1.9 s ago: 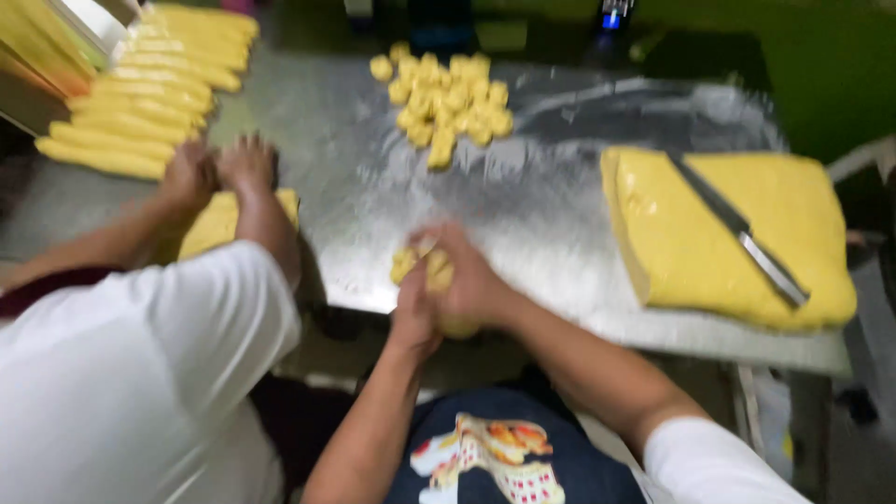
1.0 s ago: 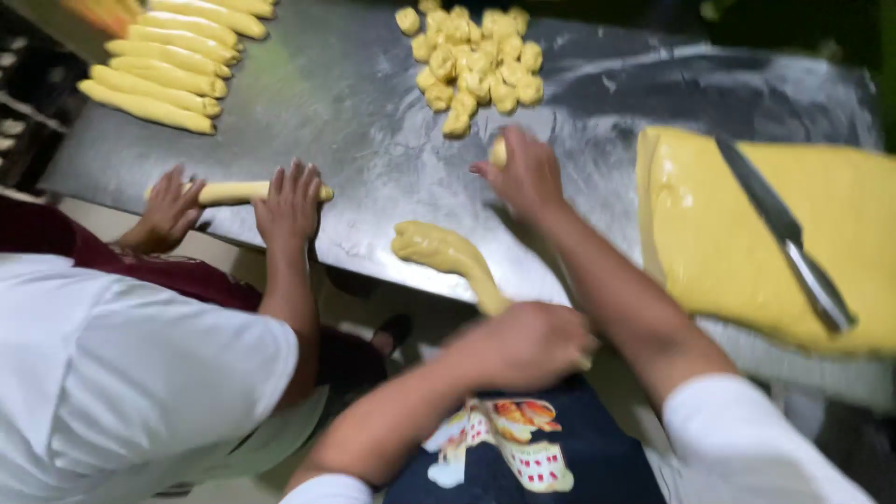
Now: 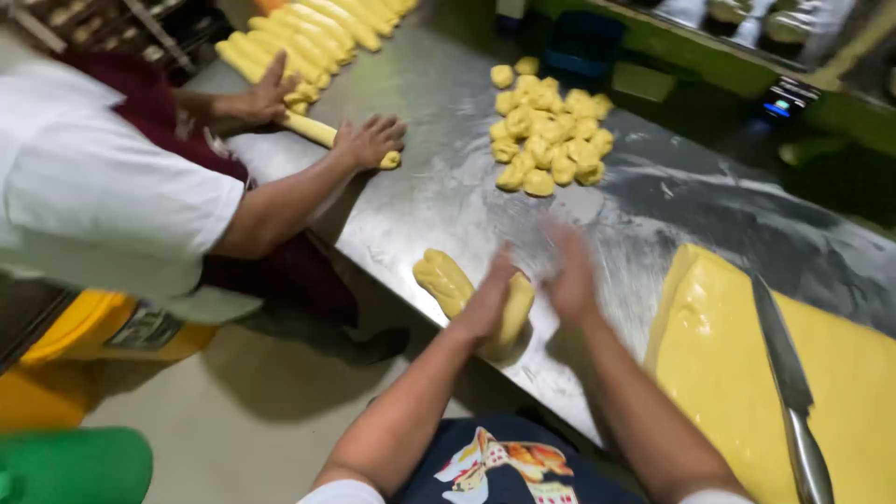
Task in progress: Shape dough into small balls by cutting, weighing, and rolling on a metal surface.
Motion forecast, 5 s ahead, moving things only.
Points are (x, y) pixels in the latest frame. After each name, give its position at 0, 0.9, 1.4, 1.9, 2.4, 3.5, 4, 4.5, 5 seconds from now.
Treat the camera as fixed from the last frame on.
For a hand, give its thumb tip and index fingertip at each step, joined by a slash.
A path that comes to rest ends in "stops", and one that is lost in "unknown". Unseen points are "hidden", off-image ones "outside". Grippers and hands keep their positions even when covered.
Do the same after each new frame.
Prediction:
yellow dough strip: (476, 297) (471, 287) (467, 299) (463, 296) (444, 285) (463, 260) (454, 268) (461, 290) (452, 312)
left hand: (549, 308)/(555, 281) (509, 265)/(518, 278) (515, 269)/(531, 255) (524, 316)/(538, 317) (478, 256)/(497, 268) (474, 265)/(488, 267) (464, 242)/(485, 251) (467, 270)/(476, 286) (446, 263)/(462, 252)
right hand: (523, 274)/(541, 230) (510, 253)/(515, 255) (519, 260)/(532, 263) (520, 229)/(540, 223) (466, 249)/(488, 245) (465, 205)/(482, 195) (455, 217)/(473, 216) (475, 195)/(502, 181) (551, 208)/(566, 183)

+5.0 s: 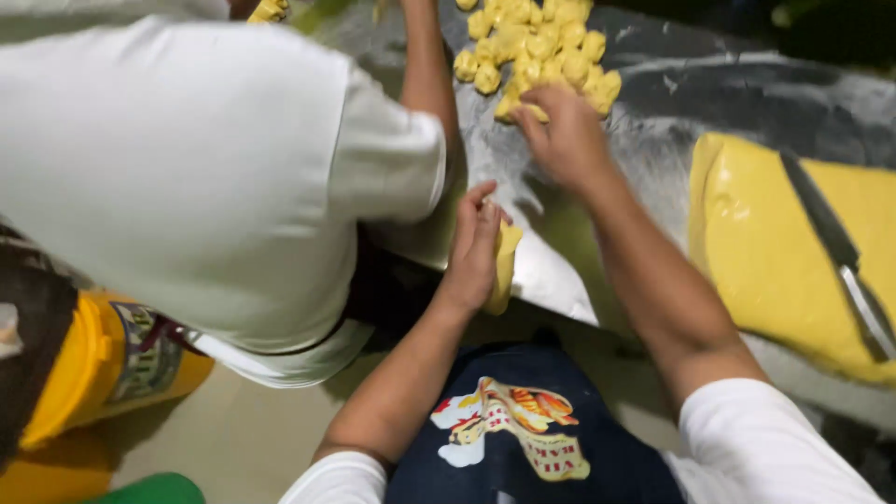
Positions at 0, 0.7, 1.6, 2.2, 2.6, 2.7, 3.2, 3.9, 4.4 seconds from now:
yellow dough strip: (503, 266) (568, 271) (540, 314) (478, 267) (625, 352) (525, 281) (513, 294) (461, 282) (534, 264)
left hand: (485, 217)/(492, 201) (573, 257)/(571, 250) (611, 304)/(605, 314) (527, 248)/(535, 260) (609, 288)/(600, 291) (535, 245)/(536, 240) (540, 257)/(544, 280) (453, 219)/(479, 229) (551, 265)/(554, 239)
right hand: (572, 127)/(585, 95) (499, 144)/(526, 123) (507, 147)/(542, 128) (467, 260)/(477, 220) (478, 142)/(497, 95) (480, 161)/(490, 106) (475, 178)/(496, 175) (453, 288)/(463, 248) (499, 178)/(512, 140)

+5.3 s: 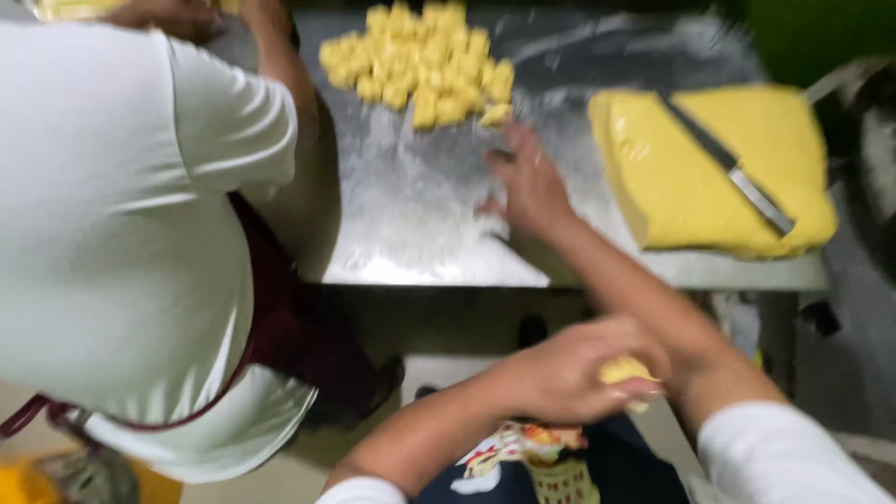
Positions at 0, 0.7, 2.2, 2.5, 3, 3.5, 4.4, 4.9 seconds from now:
steel kitchen knife: (727, 164) (723, 147) (673, 177) (779, 371) (761, 134) stops
yellow dough strip: hidden hidden (616, 172) (573, 209) (562, 237) (531, 170) (569, 220) (529, 258)
left hand: (615, 331)/(622, 333) (488, 72)/(417, 50) (591, 148)/(581, 130) (520, 217)/(496, 206) (559, 278)/(542, 237) (508, 122)/(479, 87) (647, 158)/(645, 182) (525, 201)/(549, 221)
right hand: (483, 195)/(500, 152) (717, 180)/(727, 149) (695, 226)/(676, 179) (782, 368)/(751, 312) (638, 230)/(641, 195) (543, 122)/(557, 92) (630, 220)/(626, 197) (531, 217)/(535, 208)

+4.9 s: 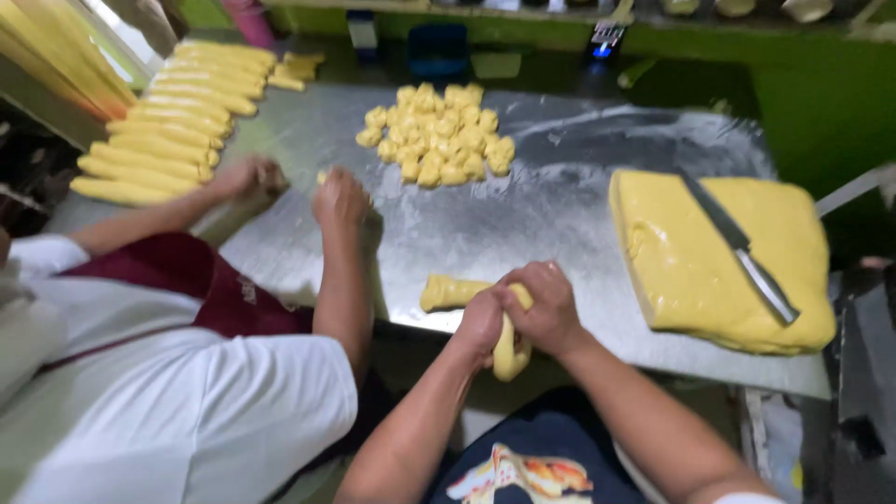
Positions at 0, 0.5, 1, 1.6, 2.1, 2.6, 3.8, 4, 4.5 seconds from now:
yellow dough strip: (497, 322) (496, 309) (472, 290) (471, 289) (472, 289) (468, 286) (452, 293) (452, 293) (458, 289)
left hand: (504, 268)/(526, 290) (477, 255)/(473, 240) (497, 277)/(506, 280) (444, 233)/(467, 240) (422, 246)/(435, 240) (509, 310)/(510, 313) (418, 269)/(432, 266) (472, 296)/(474, 287) (432, 261)/(444, 253)
right hand: (498, 284)/(505, 276) (474, 239)/(482, 237) (447, 204)/(458, 190) (444, 236)/(460, 225) (448, 258)/(449, 243) (400, 180)/(415, 153) (418, 242)/(412, 242) (403, 217)/(417, 197) (425, 239)/(441, 235)

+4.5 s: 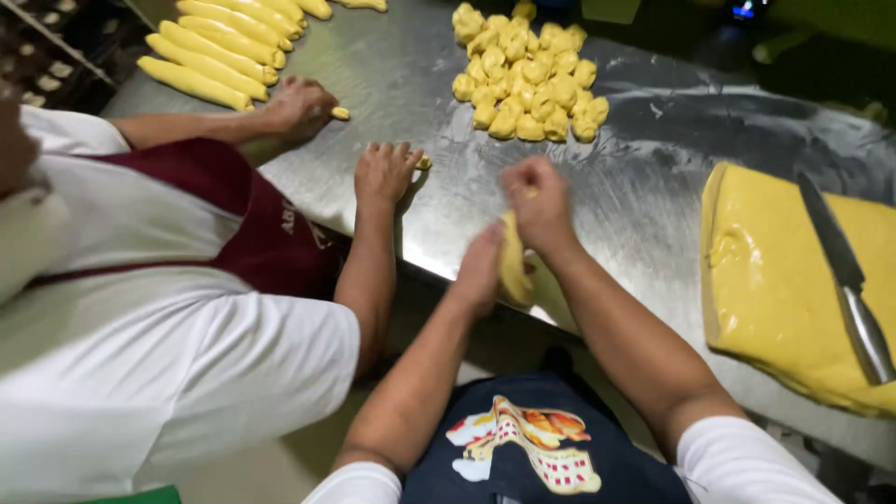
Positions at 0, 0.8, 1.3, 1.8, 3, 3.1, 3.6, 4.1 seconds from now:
yellow dough strip: (512, 262) (526, 253) (488, 283) (528, 266) (497, 307) (509, 294) (514, 268) (523, 303)
left hand: (491, 227)/(505, 220) (495, 218)/(516, 223) (484, 248)/(503, 243) (583, 270)/(580, 279) (495, 246)/(513, 242) (510, 247)/(522, 257) (542, 264)/(530, 235) (501, 262)/(520, 276)
right hand: (493, 201)/(510, 201) (496, 205)/(503, 190) (479, 225)/(492, 213) (540, 183)/(557, 165) (502, 241)/(518, 244) (501, 231)/(521, 228) (505, 218)/(510, 203) (495, 255)/(505, 235)

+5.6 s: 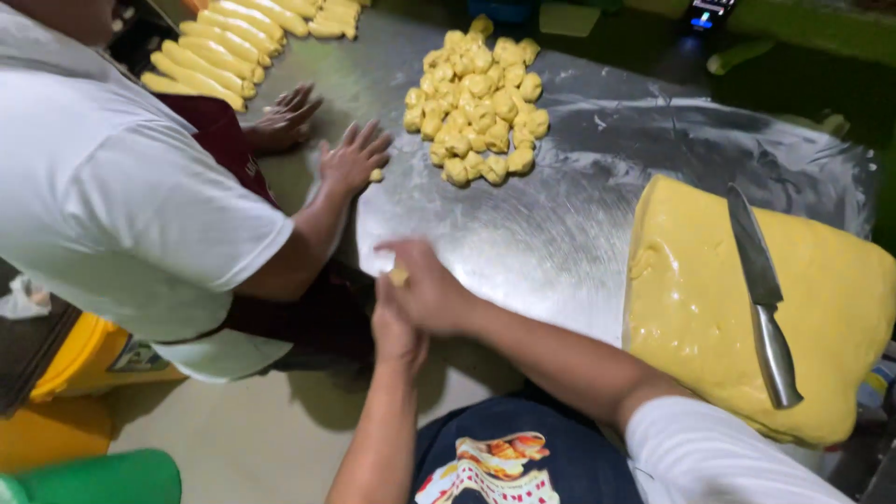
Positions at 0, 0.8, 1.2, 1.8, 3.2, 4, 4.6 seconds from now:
steel kitchen knife: (763, 298) (763, 298) (763, 298) (753, 284) (655, 332) (772, 313) (772, 313)
yellow dough strip: (399, 277) (421, 317) (488, 376) hidden hidden hidden hidden
yellow dough strip: hidden hidden hidden hidden (611, 283) (534, 311) (543, 248)
left hand: (388, 271)/(409, 265) (412, 304)/(445, 316) (497, 356)/(486, 370) (634, 265)/(607, 249) (574, 261)/(568, 235) (522, 346)/(515, 294) (531, 220)/(527, 168)
right hand: (387, 278)/(389, 250) (391, 290)/(407, 283) (421, 260)/(445, 234) (717, 328)/(759, 291) (665, 427)/(667, 345) (571, 350)/(583, 310) (589, 237)/(619, 211)

